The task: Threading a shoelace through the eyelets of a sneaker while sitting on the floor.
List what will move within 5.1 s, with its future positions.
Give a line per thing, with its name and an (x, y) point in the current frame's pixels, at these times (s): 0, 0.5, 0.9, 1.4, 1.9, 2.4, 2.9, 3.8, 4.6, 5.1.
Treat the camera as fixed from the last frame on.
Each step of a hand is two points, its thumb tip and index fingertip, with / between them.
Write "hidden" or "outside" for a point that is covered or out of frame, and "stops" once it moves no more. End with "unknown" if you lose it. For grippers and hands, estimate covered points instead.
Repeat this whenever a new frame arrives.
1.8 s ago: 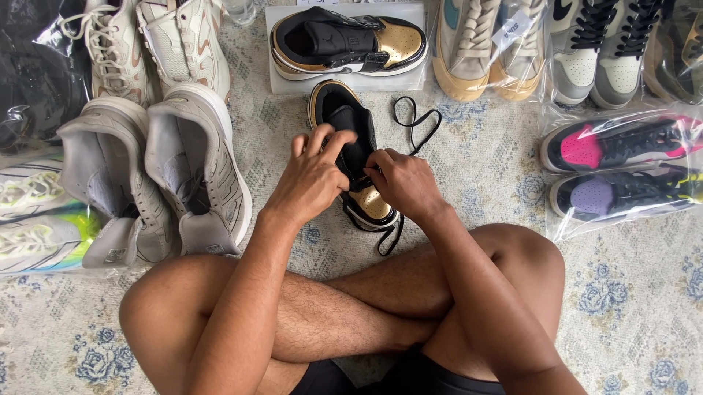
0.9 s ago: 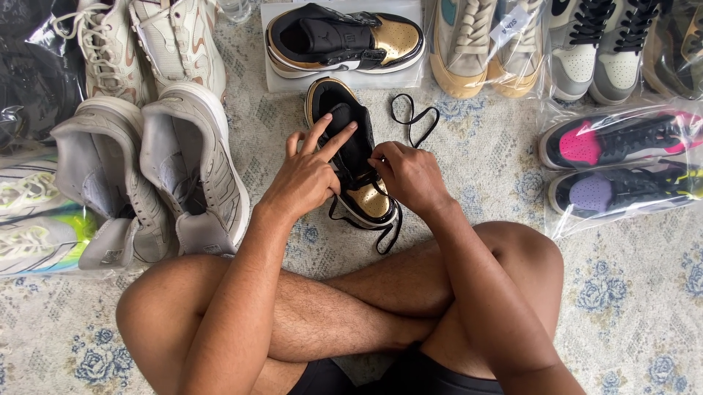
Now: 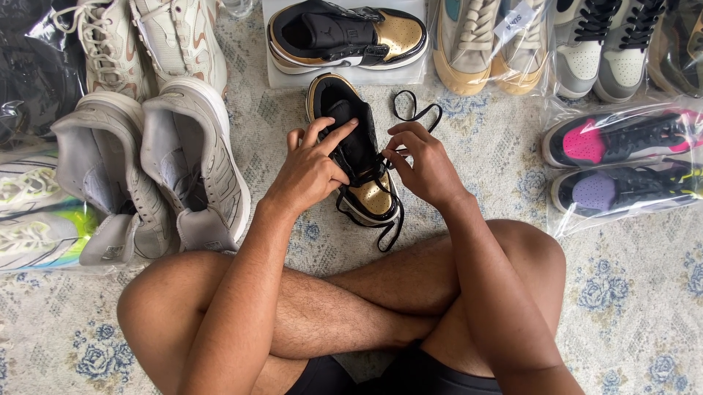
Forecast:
black shoelace: (380, 166) (382, 163) (383, 162) (377, 166) (356, 177) (357, 177) (356, 180) (382, 158) (378, 168) (380, 165)
left hand: (339, 181)/(346, 183) (338, 180)/(346, 183) (339, 180)/(347, 182) (332, 164)/(341, 174) (352, 191)/(340, 181) (349, 183)/(345, 179) (346, 184)/(349, 185) (333, 164)/(332, 150) (301, 134)/(300, 125) (346, 167)/(342, 166)
right hand: (388, 153)/(393, 152) (396, 148)/(401, 147) (407, 141)/(414, 139) (371, 165)/(368, 152) (364, 173)/(360, 168) (362, 174)/(363, 172) (363, 174)/(362, 168) (342, 203)/(347, 189) (357, 240)/(352, 234) (415, 162)/(412, 152)

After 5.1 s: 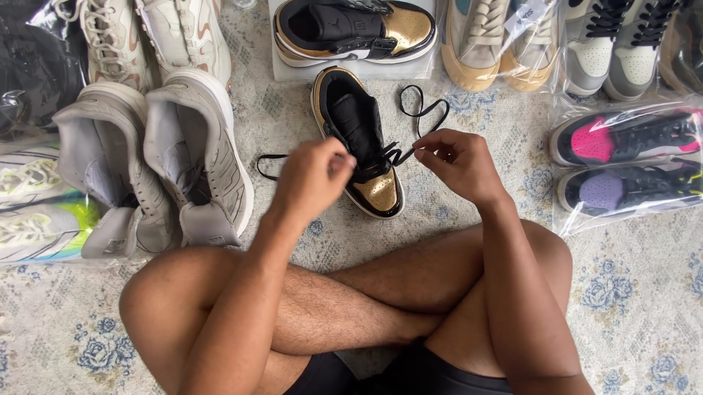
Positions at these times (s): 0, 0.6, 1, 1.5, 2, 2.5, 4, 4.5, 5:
black shoelace: (384, 160) (382, 166) (377, 168) (373, 172) (383, 159) (382, 164) stops
left hand: (350, 162)/(345, 160) (363, 171)/(365, 169) (354, 182)/(359, 169) (343, 180)/(345, 176) (353, 189)/(355, 182) (341, 196)/(340, 196) (351, 199)/(346, 201) (345, 195)/(339, 200) (344, 199)/(336, 201)
right hand: (421, 158)/(418, 148) (393, 172)/(384, 163) (386, 184)/(376, 169) (385, 181)/(379, 167) (372, 192)/(362, 180) (379, 199)/(371, 197) (375, 201)/(369, 193) (405, 198)/(410, 201) (393, 195)/(385, 201)

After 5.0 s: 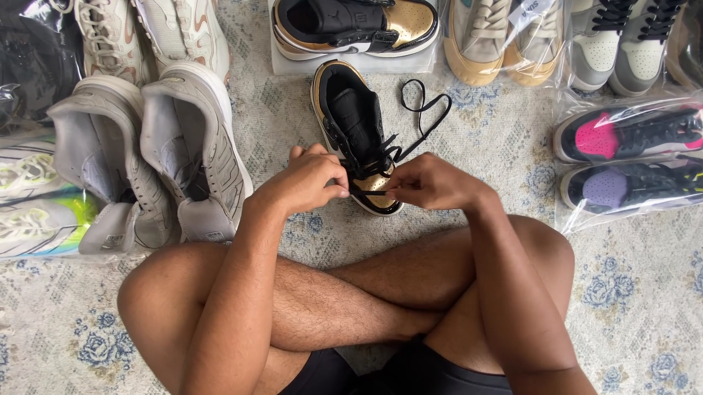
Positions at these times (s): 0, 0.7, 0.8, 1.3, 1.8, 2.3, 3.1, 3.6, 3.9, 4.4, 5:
left hand: (343, 195)/(336, 198) (341, 184)/(338, 186) (344, 188)/(336, 187) (345, 177)/(343, 180) (342, 176)/(344, 179) (348, 179)/(346, 176) (341, 174)/(348, 180) (338, 171)/(345, 181) (324, 166)/(342, 153) (347, 165)/(350, 176) (351, 173)/(354, 176)
right hand: (394, 192)/(386, 198) (359, 190)/(356, 192) (363, 196)/(362, 199) (383, 199)/(382, 202) (356, 186)/(358, 185) (359, 190)/(368, 195) (353, 187)/(361, 190) (355, 188)/(355, 192) (359, 186)/(355, 190) (358, 191)/(357, 192) (370, 173)/(368, 174)

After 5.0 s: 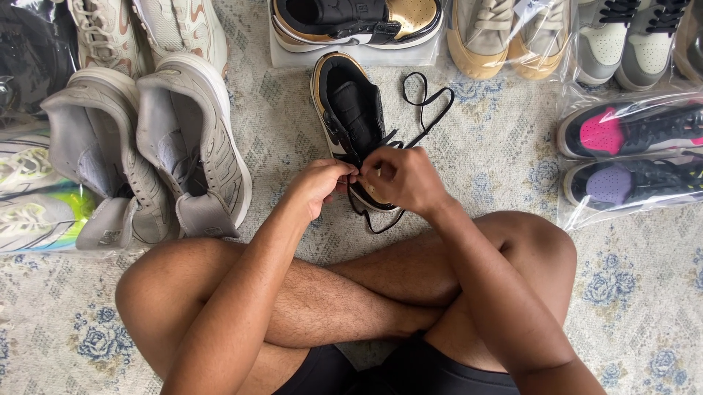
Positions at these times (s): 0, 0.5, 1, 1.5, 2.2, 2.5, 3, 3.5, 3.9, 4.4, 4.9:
black shoelace: (381, 146) (360, 170) (379, 159) (381, 158) (379, 157) (378, 157) (379, 153) (365, 163) (369, 160) (382, 154) (384, 152)
left hand: (351, 170)/(353, 172) (351, 166)/(353, 169) (351, 167)/(351, 173) (316, 135)/(319, 143) (346, 192)/(359, 186) (274, 121)/(268, 116) (357, 175)/(359, 174) (339, 161)/(331, 150) (359, 171)/(352, 152) stops
right hand: (370, 170)/(367, 171) (369, 166)/(369, 162) (366, 216)/(363, 210) (406, 184)/(403, 158) (401, 183)/(400, 191) (394, 162)/(388, 166) (382, 166)/(373, 171) (374, 154)/(368, 146) (379, 153)/(378, 150) (407, 140)/(407, 131) (426, 127)/(425, 121)

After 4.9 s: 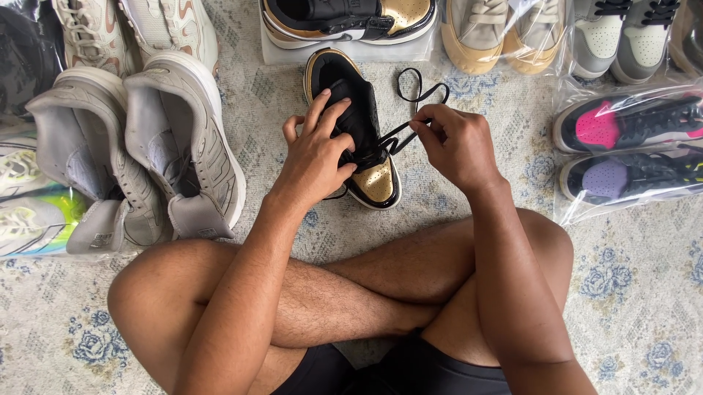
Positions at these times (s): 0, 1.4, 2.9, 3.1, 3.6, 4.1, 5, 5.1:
black and gold sneaker: (354, 128) (359, 120) (391, 109) (388, 111) (375, 117) (372, 117) (383, 116) (383, 116)
black shoelace: (378, 151) (352, 169) (379, 159) (378, 160) (374, 168) (381, 168) (382, 162) (383, 162)
left hand: (352, 166)/(347, 151) (324, 142)/(322, 152) (360, 135)/(342, 116) (363, 142)/(356, 130) (367, 154)/(355, 159) (376, 161)/(367, 165) (373, 177)/(360, 159) (370, 167)/(362, 158)
right hand: (420, 125)/(420, 119) (357, 175)/(385, 75) (391, 144)/(399, 99) (393, 147)/(394, 99) (384, 155)/(383, 95) (380, 151)/(380, 95) (388, 146)/(384, 101) (390, 145)/(387, 100)

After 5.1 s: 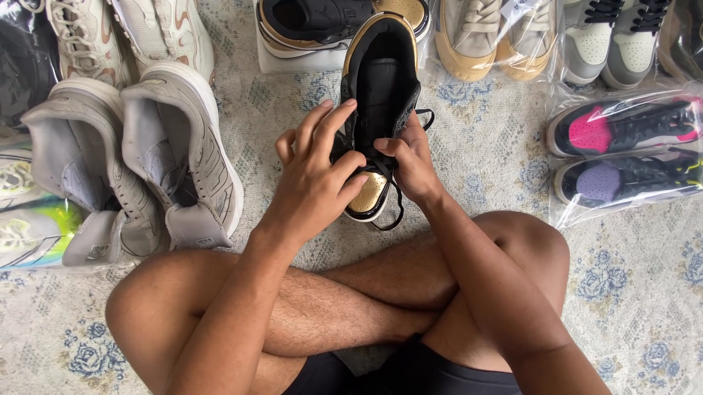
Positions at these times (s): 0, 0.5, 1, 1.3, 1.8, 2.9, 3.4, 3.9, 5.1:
black and gold sneaker: (377, 120) (377, 119) (379, 122) (381, 125) (387, 125) (388, 125) (385, 126) (380, 129) (367, 137)
left hand: (365, 171)/(356, 162) (362, 174)/(346, 181) (355, 167)/(336, 172) (343, 171)/(327, 171) (316, 188)/(308, 193) (317, 175)/(311, 174) (338, 174)/(338, 160) (337, 164)/(344, 159) (311, 150)/(323, 147)
right hand: (384, 148)/(380, 104) (384, 148)/(377, 106) (394, 147)/(379, 116) (409, 140)/(386, 126) (426, 134)/(400, 120) (427, 137)/(405, 123) (425, 138)/(403, 125) (421, 143)/(398, 131) (401, 157)/(383, 145)

